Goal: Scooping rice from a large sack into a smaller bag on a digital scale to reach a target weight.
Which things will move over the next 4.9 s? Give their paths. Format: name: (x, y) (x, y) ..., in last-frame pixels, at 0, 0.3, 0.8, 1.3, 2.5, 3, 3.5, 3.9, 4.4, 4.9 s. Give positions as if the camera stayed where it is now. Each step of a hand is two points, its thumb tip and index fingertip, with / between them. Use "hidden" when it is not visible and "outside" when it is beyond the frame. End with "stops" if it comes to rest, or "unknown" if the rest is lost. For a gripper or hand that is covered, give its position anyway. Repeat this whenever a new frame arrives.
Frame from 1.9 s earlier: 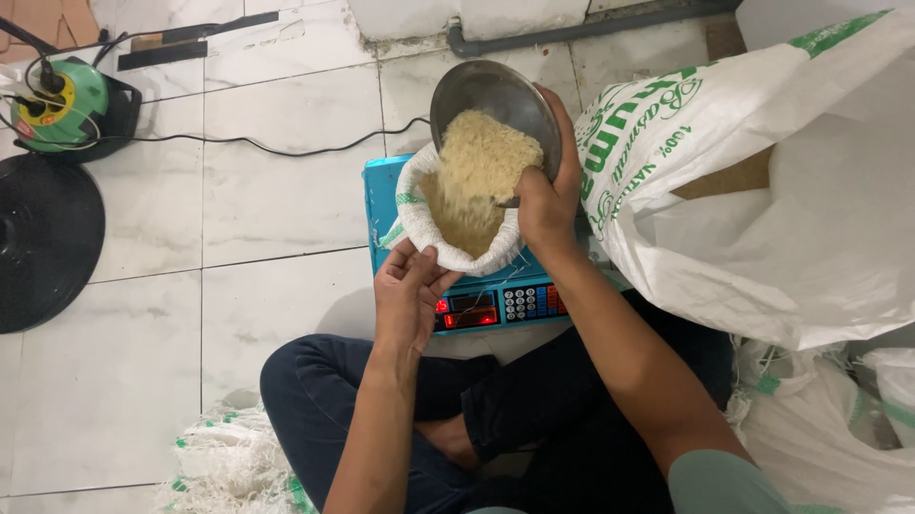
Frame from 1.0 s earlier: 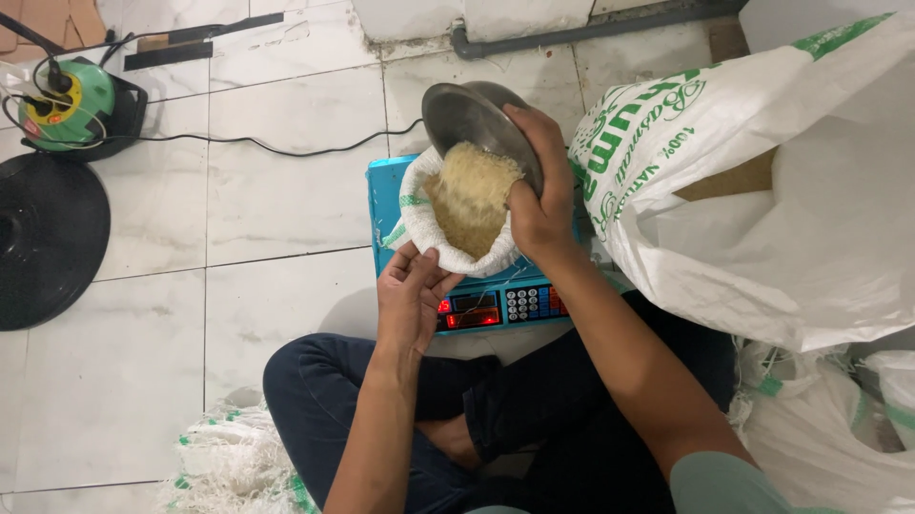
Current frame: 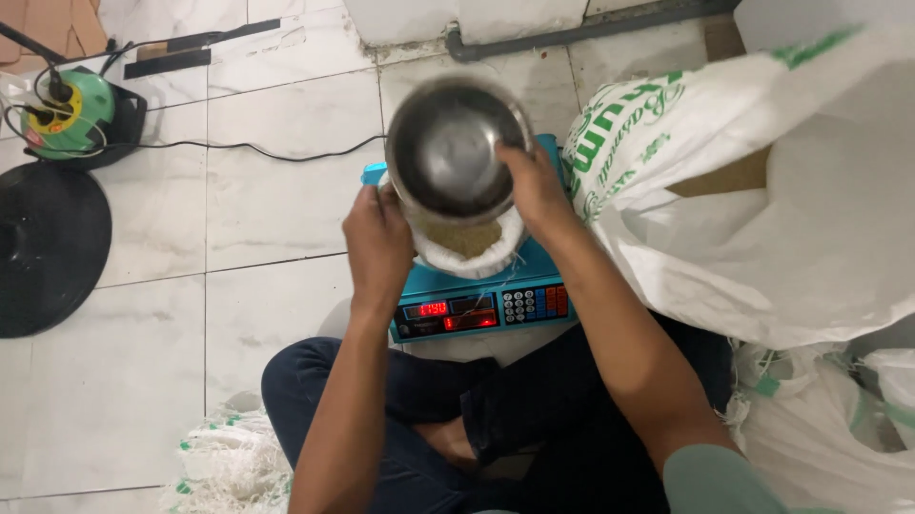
steel bowl: (457, 148) (493, 103) (724, 264) hidden (803, 157) (838, 188) (630, 177) (431, 156) (471, 146) (547, 102)
small white woven bag with green stripe: (463, 231) (460, 219) (467, 194) (467, 194) (467, 194) (467, 194) (467, 194) (467, 194) (467, 194) (471, 207)
left hand: (384, 189)/(395, 212) (382, 185)/(384, 209) (449, 248)/(412, 209) (667, 233)/(687, 241) (608, 343)/(625, 320) (596, 337)/(603, 317) (571, 262)/(521, 154) (372, 182)/(347, 136) (338, 193)/(327, 160) (418, 223)/(406, 222)
right hand: (489, 135)/(507, 123) (521, 104)/(553, 100) (804, 281)/(768, 174) (745, 94)/(754, 92) (802, 203)/(787, 176) (852, 249)/(836, 207) (682, 218)/(646, 169) (544, 164)/(504, 104) (531, 177)/(538, 186) (576, 167)/(590, 126)

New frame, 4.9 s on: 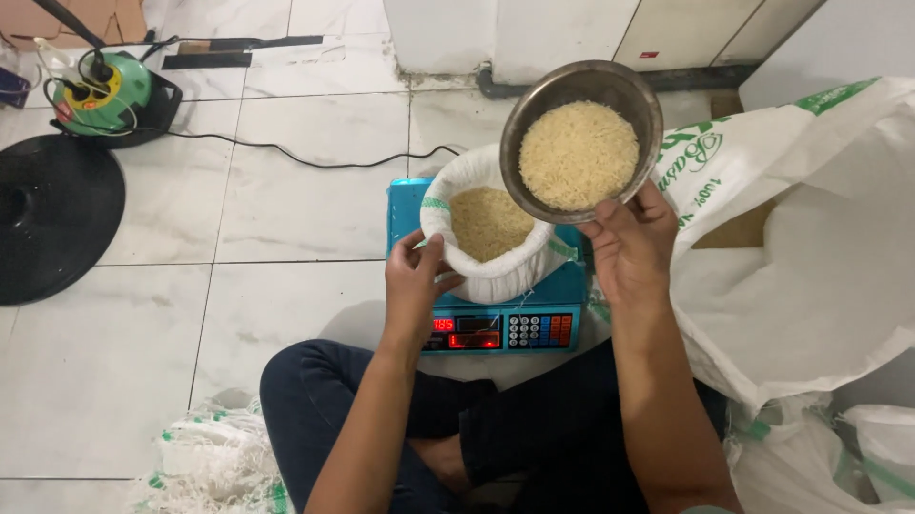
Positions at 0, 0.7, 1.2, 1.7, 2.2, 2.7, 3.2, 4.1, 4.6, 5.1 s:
steel bowl: (580, 140) (548, 155) (539, 159) (538, 162) (540, 161) (536, 161) (547, 166) (582, 98) (636, 245) (759, 205)
small white woven bag with green stripe: (489, 228) (486, 236) (484, 234) (485, 234) (488, 233) (491, 230) (492, 228) (488, 208) (482, 212) (507, 211)
left hand: (441, 235)/(426, 234) (437, 239)/(432, 218) (438, 242)/(430, 223) (443, 246)/(434, 228) (447, 252)/(438, 233) (460, 261)/(450, 237) (446, 223)/(435, 216) (400, 181)/(427, 192) (450, 183)/(419, 181) (698, 289)/(683, 236)
right hand: (601, 202)/(616, 168) (546, 224)/(594, 156) (535, 229)/(586, 156) (529, 232)/(582, 157) (526, 238)/(584, 156) (522, 240)/(582, 158) (554, 230)/(616, 146) (592, 123)/(600, 137) (716, 274)/(698, 220) (784, 168)/(806, 173)

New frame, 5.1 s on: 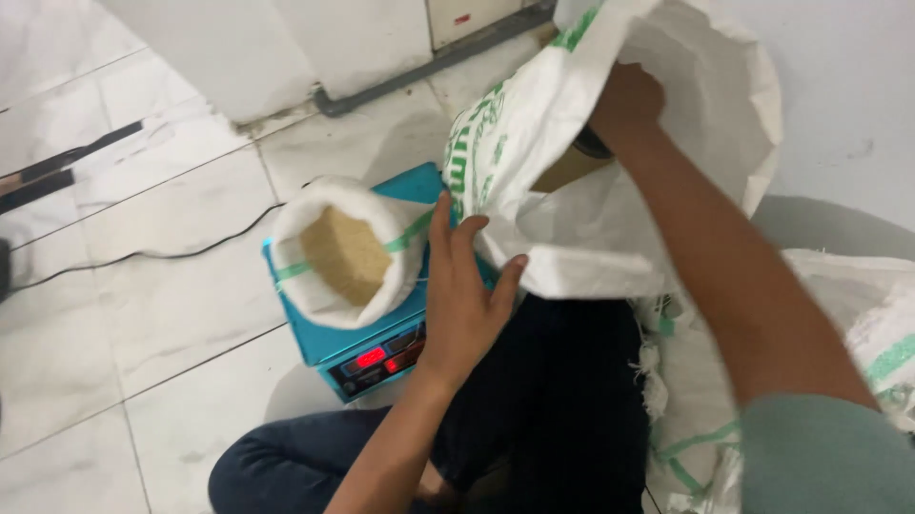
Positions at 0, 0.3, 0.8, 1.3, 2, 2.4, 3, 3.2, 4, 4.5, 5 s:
steel bowl: (592, 140) (586, 140) (577, 141) (645, 146) (460, 179) (342, 175) (310, 177) (303, 177) (282, 168) (268, 194) (600, 179)
small white woven bag with green stripe: (346, 254) (346, 254) (346, 254) (346, 254) (346, 250) (338, 257) (338, 254) (340, 252) (351, 243) (361, 236) (361, 236)
left hand: (520, 260)/(485, 219) (503, 247)/(491, 197) (452, 332)/(452, 316) (350, 375)/(335, 359) (350, 310)/(333, 308) (327, 302)/(327, 292) (318, 304)/(318, 289) (321, 305)/(321, 294) (322, 311)/(323, 300) (311, 332)/(322, 317) (456, 393)/(455, 380)
right hand: (594, 100)/(616, 96) (548, 133)/(559, 139) (579, 136)/(569, 129) (668, 189)/(654, 163) (501, 243)/(492, 166) (394, 212)/(379, 121) (369, 205)/(318, 124) (364, 203)/(312, 123) (349, 195)/(278, 123) (308, 199)/(237, 194) (651, 200)/(624, 115)

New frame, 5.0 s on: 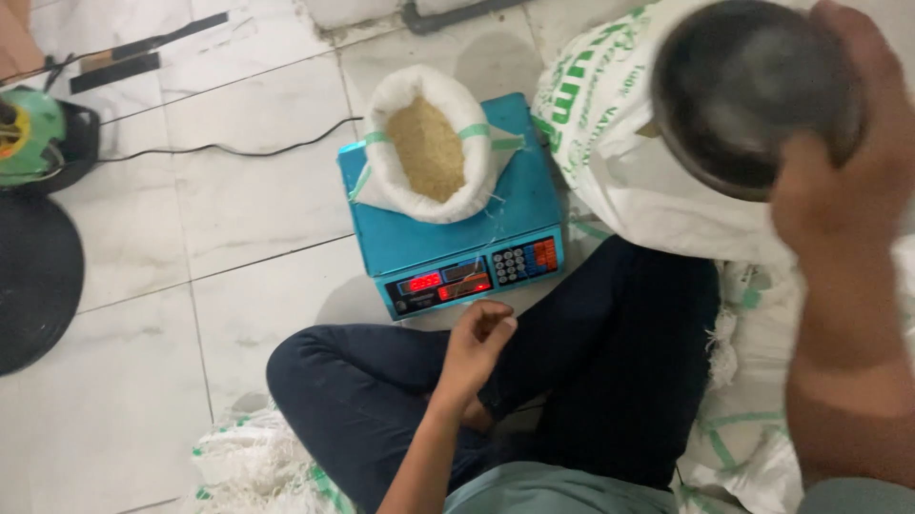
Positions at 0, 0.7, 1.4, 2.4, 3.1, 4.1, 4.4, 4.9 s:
steel bowl: (758, 99) (802, 184) (402, 109) (486, 90) (843, 49) (402, 132) (430, 122) (465, 98)
small white woven bag with green stripe: (429, 146) (429, 146) (406, 163) (417, 155) (417, 155) (406, 167) (404, 165) (411, 159)
left hand: (509, 323)/(508, 311) (424, 267)/(418, 262) (373, 177)/(366, 162) (366, 190)/(358, 179) (372, 191)/(353, 176) (376, 189)/(361, 171) (378, 192)/(358, 170) (367, 196)/(350, 180)
right hand: (805, 130)/(826, 16) (842, 170)/(830, 87) (410, 128)/(401, 79) (533, 98)/(534, 79) (762, 120)/(868, 57) (422, 153)/(461, 99) (438, 158)/(481, 105) (479, 129)/(524, 85)

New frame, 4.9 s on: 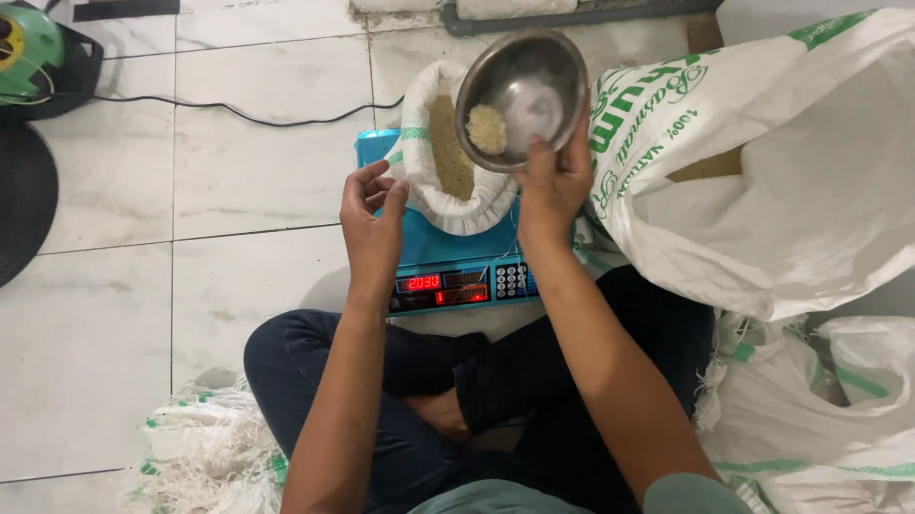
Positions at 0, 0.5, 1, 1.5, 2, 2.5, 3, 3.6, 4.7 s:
steel bowl: (522, 100) (871, 230) outside (450, 114) (485, 124) (521, 106) (694, 179) (907, 163) (485, 124)
left hand: (402, 183)/(385, 162) (416, 157)/(392, 154) (418, 166)/(409, 167) (418, 163)/(414, 161) (417, 166)/(413, 149) (396, 173)/(390, 162) (408, 164)/(387, 159) (423, 168)/(409, 169) (417, 171)/(405, 157)
right hand: (532, 134)/(582, 97) (813, 301)/outside (874, 232)/outside (441, 144)/(453, 88) (502, 159)/(540, 124) (537, 142)/(584, 114) (705, 246)/(780, 209) (802, 216)/outside (490, 165)/(537, 123)

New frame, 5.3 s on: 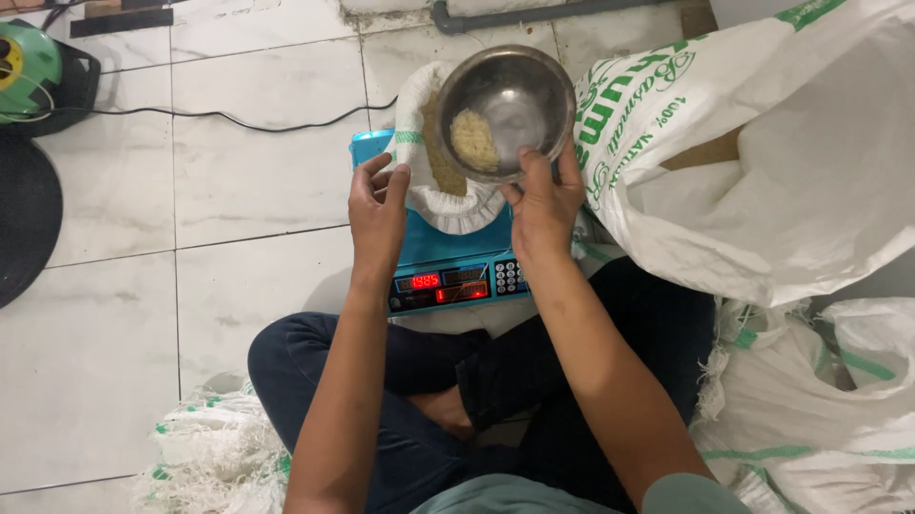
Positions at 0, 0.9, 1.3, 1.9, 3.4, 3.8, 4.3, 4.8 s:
steel bowl: (505, 113) (480, 101) (487, 98) (483, 100) (632, 131) (464, 110) (637, 209) (779, 128)
left hand: (403, 165)/(388, 155) (411, 181)/(397, 163) (411, 183)/(396, 164) (412, 182)/(396, 165) (411, 180)/(396, 161) (410, 185)/(396, 164) (414, 181)/(397, 161) (409, 177)/(405, 159)
right hand: (526, 146)/(566, 120) (491, 156)/(515, 84) (499, 150)/(529, 78) (492, 154)/(519, 81) (624, 209)/(725, 141) (476, 161)/(489, 91) (706, 238)/(677, 177) (748, 143)/(773, 126)

